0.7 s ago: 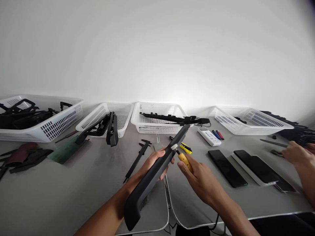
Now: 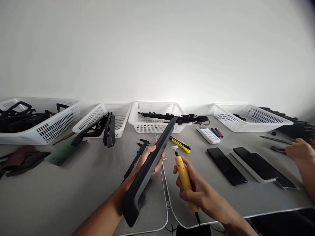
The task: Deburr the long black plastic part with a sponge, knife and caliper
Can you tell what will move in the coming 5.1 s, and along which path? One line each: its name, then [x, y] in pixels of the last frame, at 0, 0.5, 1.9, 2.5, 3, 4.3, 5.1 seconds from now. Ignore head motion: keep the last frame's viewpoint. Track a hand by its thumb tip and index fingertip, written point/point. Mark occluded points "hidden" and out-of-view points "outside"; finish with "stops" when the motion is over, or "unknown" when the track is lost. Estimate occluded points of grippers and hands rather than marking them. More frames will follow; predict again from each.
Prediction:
long black plastic part: [148, 167] [145, 164] [142, 158] [152, 150] [161, 154] [149, 173] [151, 174]
yellow rotary tool: [186, 180] [193, 181] [175, 171] stops
gray sanding sponge: [144, 195] [144, 195] [155, 173] [149, 159] [169, 124] [161, 135] [154, 157]
right hand: [181, 194]/[176, 159] [197, 181]/[196, 155] [162, 173]/[161, 176] [152, 161]/[149, 164] [171, 126]/[170, 130] [160, 133]/[162, 137] [155, 161]/[157, 166]

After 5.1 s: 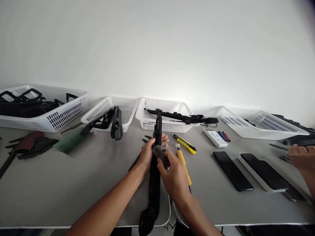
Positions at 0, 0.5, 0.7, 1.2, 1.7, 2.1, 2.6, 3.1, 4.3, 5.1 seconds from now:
long black plastic part: [156, 170] [152, 168] [159, 173] [154, 165] [150, 158] [141, 161] [140, 162] [142, 164] [154, 137] [155, 137]
gray sanding sponge: [160, 154] [161, 203] [167, 159] [169, 143] [161, 164] stops
black caliper: [138, 157] [138, 157] [138, 157] hidden hidden hidden hidden [148, 152] [190, 133] [200, 143]
left hand: [157, 138]/[164, 137] [154, 134]/[160, 132] [163, 140]/[169, 142] [153, 133]/[160, 137] [150, 130]/[149, 136] [145, 128]/[145, 133] [142, 126]/[142, 132] [144, 126]/[145, 134] [140, 128]/[143, 129] [151, 132]/[145, 129]
right hand: [161, 158]/[163, 163] [165, 214]/[168, 212] [169, 162]/[168, 165] [171, 145]/[169, 147] [176, 142]/[172, 139] [147, 143]/[146, 144] [147, 139]/[150, 137] [156, 136]/[157, 135] [178, 138]/[179, 122] [184, 133]/[185, 142]

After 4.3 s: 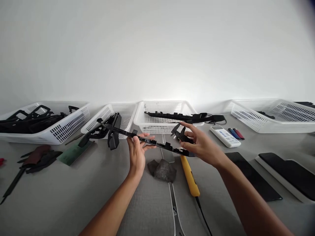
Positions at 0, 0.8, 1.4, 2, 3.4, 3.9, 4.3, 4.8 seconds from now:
long black plastic part: [152, 143] [153, 142] [155, 144] [155, 144] [155, 144] [160, 145] [170, 154] [170, 155]
black caliper: [186, 138] [194, 150] [185, 147] [181, 148] [181, 148] [187, 137] [174, 145] [174, 148]
left hand: [135, 135]/[139, 135] [148, 138]/[143, 134] [146, 137]/[146, 134] [146, 137]/[146, 135] [146, 136]/[146, 134] [152, 139]/[150, 137] [174, 156]/[170, 148] [173, 156]/[170, 144]
right hand: [179, 142]/[179, 123] [186, 136]/[188, 145] [182, 142]/[176, 143] [180, 143]/[181, 149] [182, 143]/[176, 146] [187, 135]/[181, 136] [174, 141]/[169, 145] [176, 146]/[166, 144]

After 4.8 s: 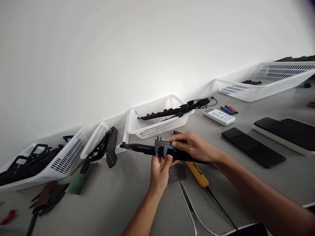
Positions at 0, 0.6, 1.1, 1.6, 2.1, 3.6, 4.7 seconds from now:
long black plastic part: [171, 153] [171, 152] [173, 169] [178, 166] [170, 112] [167, 103] [167, 103]
long black plastic part: [113, 146] [113, 146] [113, 146] [113, 146] [113, 146] [133, 110] [154, 119]
black caliper: [171, 146] [172, 146] [183, 143] [182, 149] [186, 152] [169, 128] [170, 133]
left hand: [171, 154]/[167, 143] [171, 153]/[167, 145] [144, 145]/[150, 145] [139, 144]/[147, 143] [144, 145]/[151, 138] [156, 147]/[153, 146] [161, 148]/[161, 148]
right hand: [170, 144]/[161, 145] [172, 143]/[162, 142] [179, 140]/[175, 139] [176, 144]/[173, 151] [185, 125]/[182, 116] [170, 132]/[174, 135] [170, 135]/[171, 136]

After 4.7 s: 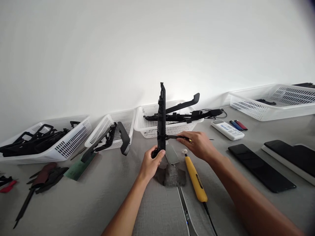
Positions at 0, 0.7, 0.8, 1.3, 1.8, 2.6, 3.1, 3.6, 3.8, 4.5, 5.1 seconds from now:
long black plastic part: [162, 120] [164, 122] [165, 121] [169, 122] [158, 110] [166, 147] [165, 144] [167, 145] [167, 145] [162, 160] [157, 186]
black caliper: [176, 137] [175, 140] [176, 140] [179, 140] [185, 129] [177, 138] [178, 138] [178, 138] [178, 138] [180, 138] [177, 139]
left hand: [165, 150]/[164, 150] [166, 151]/[164, 149] [167, 151]/[164, 148] [169, 153]/[165, 149] [168, 152]/[164, 138] [170, 154]/[165, 151] [170, 154]/[166, 150] [172, 155]/[168, 151] [172, 155]/[167, 151] [164, 151]/[162, 145] [167, 150]/[164, 146]
right hand: [176, 139]/[176, 140] [177, 140]/[178, 146] [177, 140]/[180, 147] [180, 140]/[185, 149] [184, 130]/[184, 137] [177, 137]/[186, 144] [179, 138]/[184, 148] [180, 139]/[185, 144] [180, 139]/[187, 146] [178, 137]/[184, 147] [177, 139]/[182, 148]

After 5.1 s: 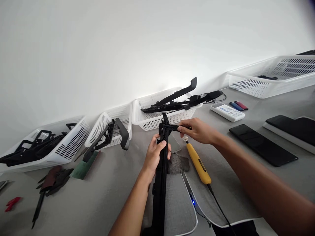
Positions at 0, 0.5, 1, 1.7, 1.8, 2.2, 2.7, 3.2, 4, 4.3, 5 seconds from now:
black caliper: [176, 128] [176, 128] [182, 123] [192, 131] [192, 132] [193, 142] stops
yellow utility knife: [193, 132] [193, 132] [193, 132] [193, 132] [193, 132] [193, 133] [185, 122] [183, 122] [178, 129] stops
left hand: [167, 140]/[164, 136] [170, 141]/[164, 138] [173, 143]/[167, 136] [158, 136]/[155, 133] [159, 137]/[156, 134] [158, 136]/[160, 140] [150, 133]/[160, 141] [157, 137]/[164, 138] [159, 138]/[166, 139] stops
right hand: [177, 128]/[182, 136] [178, 127]/[185, 134] [183, 123]/[187, 131] [186, 127]/[198, 136] [188, 130]/[195, 138] [191, 127]/[190, 125] [185, 130]/[184, 123] [187, 119]/[189, 127] [179, 131]/[189, 136] stops

